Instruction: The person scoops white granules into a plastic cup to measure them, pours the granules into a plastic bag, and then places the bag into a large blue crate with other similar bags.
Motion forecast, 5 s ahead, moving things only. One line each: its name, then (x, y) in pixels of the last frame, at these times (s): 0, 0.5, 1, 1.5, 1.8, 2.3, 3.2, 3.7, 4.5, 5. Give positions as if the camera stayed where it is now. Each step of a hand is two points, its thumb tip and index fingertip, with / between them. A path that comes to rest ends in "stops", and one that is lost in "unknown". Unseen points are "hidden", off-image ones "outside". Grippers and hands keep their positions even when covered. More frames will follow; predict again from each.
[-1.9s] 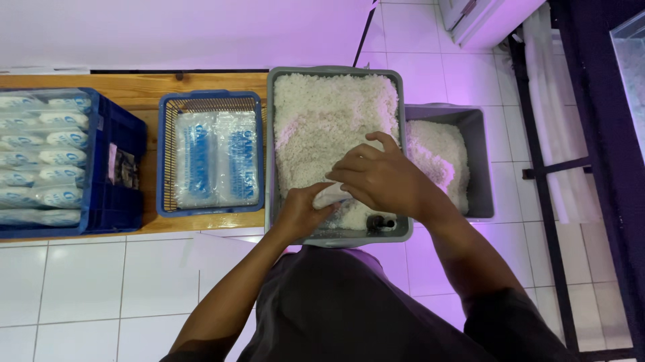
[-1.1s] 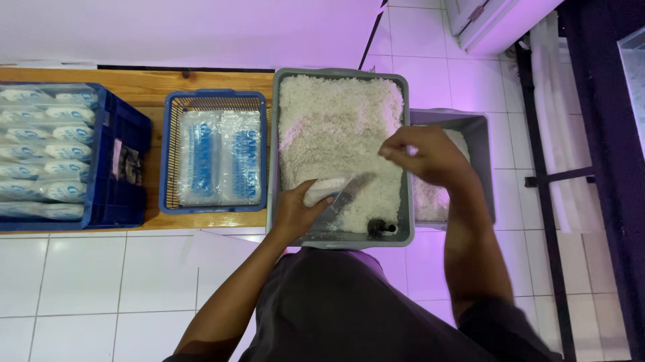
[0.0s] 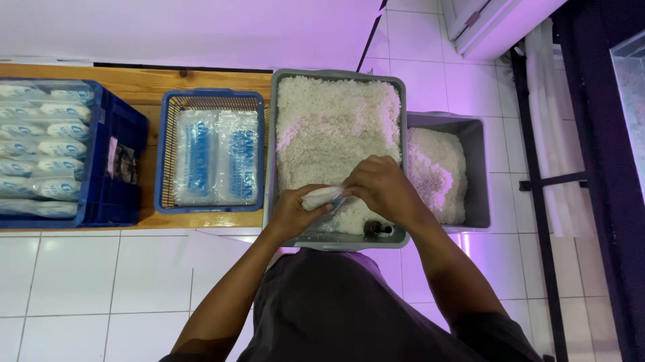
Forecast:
filled plastic bag with blue print: (324, 198) (333, 198) (332, 200) (259, 194) (190, 195) (190, 195) (78, 209) (36, 206) (16, 192) outside
left hand: (330, 207)/(330, 189) (337, 207)/(338, 187) (342, 207)/(343, 188) (283, 205)/(282, 180) (223, 204)/(219, 181) (217, 206)/(216, 185) (126, 216)/(124, 197) (90, 215)/(86, 200) (70, 203)/(68, 182) outside
right hand: (344, 191)/(346, 188) (354, 185)/(356, 189) (345, 191)/(350, 186) (265, 181)/(281, 177) (190, 183)/(200, 181) (191, 176)/(198, 184) (52, 191)/(63, 194) (23, 193)/(10, 200) (0, 180)/outside outside

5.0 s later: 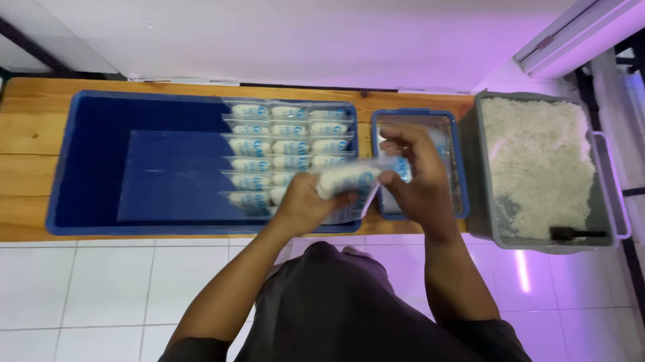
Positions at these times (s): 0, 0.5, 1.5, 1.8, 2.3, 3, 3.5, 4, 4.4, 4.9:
filled plastic bag with blue print: (350, 183) (251, 177) (256, 206) (253, 207) (249, 211) (249, 211) (249, 211) (247, 211) (252, 210) (245, 203)
left hand: (353, 199)/(353, 179) (252, 173)/(252, 160) (259, 214)/(263, 198) (254, 212)/(256, 199) (226, 193)/(228, 178) (231, 178)/(228, 160) (228, 160)/(228, 153) (239, 159)/(255, 180) (240, 160)/(257, 179) (223, 146)/(233, 163)
right hand: (378, 180)/(387, 131) (257, 235)/(261, 214) (274, 205)/(274, 203) (271, 206)/(269, 204) (267, 192)/(267, 182) (270, 180)/(273, 171) (269, 173)/(270, 167) (262, 174)/(265, 166) (263, 175)/(266, 166) (262, 168)/(269, 177)

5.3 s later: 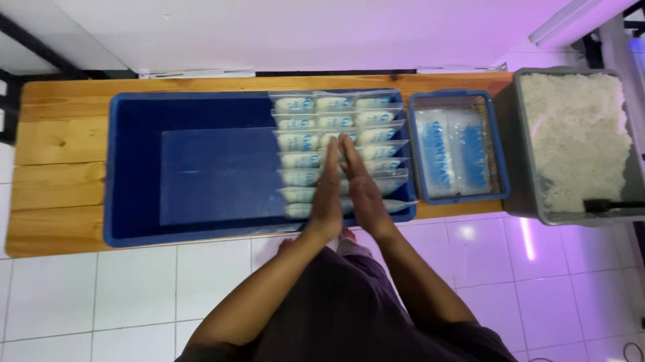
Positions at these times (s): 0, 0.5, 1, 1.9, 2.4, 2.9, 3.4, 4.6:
clear plastic bag with blue print: hidden hidden (448, 157) (429, 174) (518, 176) (538, 186) (551, 169) (530, 169)
small black scoop: (604, 205) (604, 205) (604, 205) (604, 205) (604, 205) (604, 205) (578, 208) (534, 172)
left hand: (337, 170)/(332, 138) (369, 153)/(385, 136) (422, 165)/(428, 148) (457, 143)/(422, 132) (582, 196)/(570, 140) (563, 203)/(581, 152) (644, 172)/(626, 132) (614, 168)/(584, 138)
right hand: (355, 175)/(345, 137) (393, 178)/(397, 134) (422, 175)/(438, 168) (481, 215)/(475, 203) (600, 184)/(600, 175) (626, 188)/(615, 169) (598, 205)/(596, 206) (551, 175)/(553, 185)

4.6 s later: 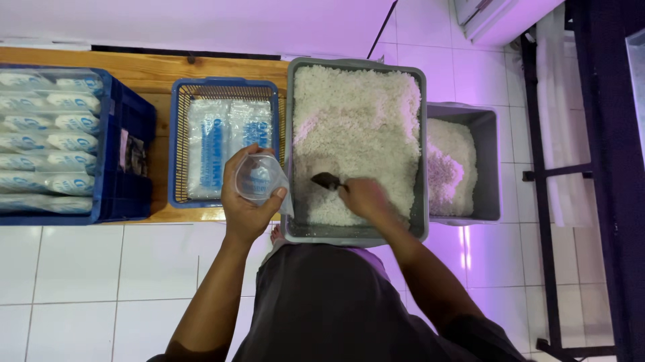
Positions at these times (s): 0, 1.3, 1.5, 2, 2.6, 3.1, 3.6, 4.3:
clear plastic bag with blue print: (260, 179) (276, 188) (290, 193) (326, 188) (336, 190) (315, 195) (321, 190) (330, 191)
small black scoop: (329, 181) (346, 207) (333, 179) (376, 172) (354, 182) (361, 192) (355, 172) (351, 182)
left hand: (287, 187)/(252, 148) (303, 202)/(267, 154) (315, 209)/(284, 162) (345, 203)/(327, 168) (349, 201)/(337, 167) (331, 208)/(313, 176) (337, 205)/(319, 173) (342, 208)/(326, 171)
right hand: (340, 187)/(347, 197) (358, 215)/(367, 216) (343, 189)/(350, 189) (399, 184)/(399, 171) (374, 185)/(377, 182) (375, 203)/(378, 203) (374, 183)/(375, 175) (374, 187)/(375, 184)

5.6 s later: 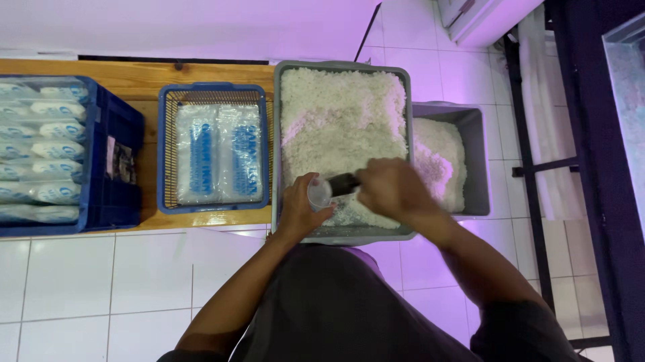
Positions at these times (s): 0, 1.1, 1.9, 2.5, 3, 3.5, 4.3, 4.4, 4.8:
small black scoop: (343, 184) (350, 174) (358, 179) (335, 181) (342, 185) (355, 176) (353, 173) (354, 175) (332, 188)
right hand: (361, 192)/(366, 184) (366, 186)/(369, 181) (372, 196)/(382, 192) (343, 190)/(346, 184) (360, 186)/(365, 185) (369, 185)/(378, 183) (374, 183)/(371, 174) (377, 183)/(375, 174) (346, 195)/(358, 191)

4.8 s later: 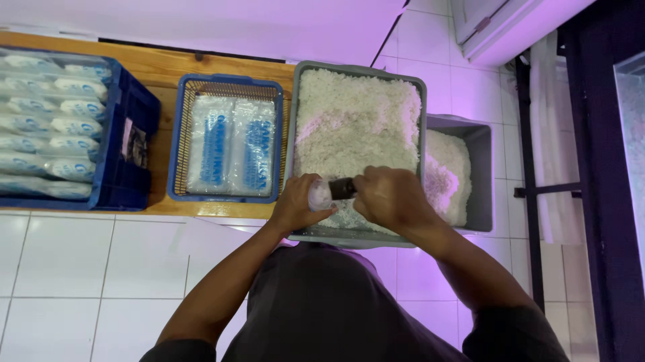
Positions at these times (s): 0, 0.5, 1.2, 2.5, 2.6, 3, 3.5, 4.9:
small black scoop: (343, 188) (342, 194) (356, 183) (360, 175) (362, 178) (336, 192) (378, 222) (367, 185)
right hand: (357, 196)/(369, 192) (349, 201)/(354, 206) (381, 188)/(383, 181) (379, 186)/(378, 178) (386, 188)/(382, 177) (350, 195)/(361, 195) (388, 228)/(396, 232) (381, 195)/(390, 195)

